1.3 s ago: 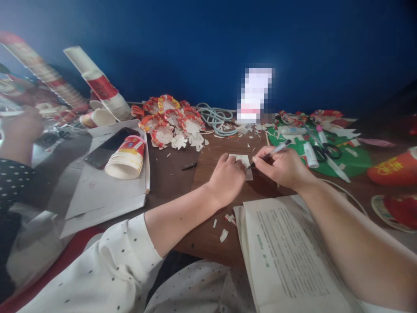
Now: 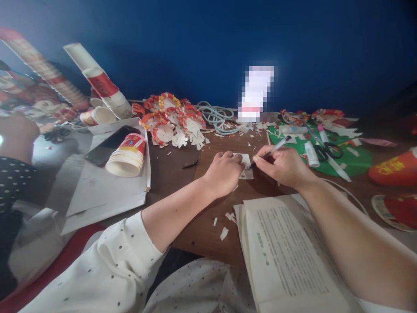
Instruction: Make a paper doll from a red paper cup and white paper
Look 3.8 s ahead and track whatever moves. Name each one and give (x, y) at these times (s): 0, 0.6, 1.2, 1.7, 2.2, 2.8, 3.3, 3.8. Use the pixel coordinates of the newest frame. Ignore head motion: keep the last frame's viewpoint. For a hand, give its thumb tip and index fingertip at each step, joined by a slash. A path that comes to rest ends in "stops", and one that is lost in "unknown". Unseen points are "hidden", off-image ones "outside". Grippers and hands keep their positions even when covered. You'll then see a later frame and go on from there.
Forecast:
silver pen with black tip: (270, 152) (270, 153) (280, 161) (280, 161) (280, 163) (279, 162) stops
right hand: (256, 159)/(257, 163) (256, 160)/(258, 164) (262, 167)/(260, 167) (262, 167)/(259, 166) (264, 171)/(259, 168) (261, 169)/(257, 167) stops

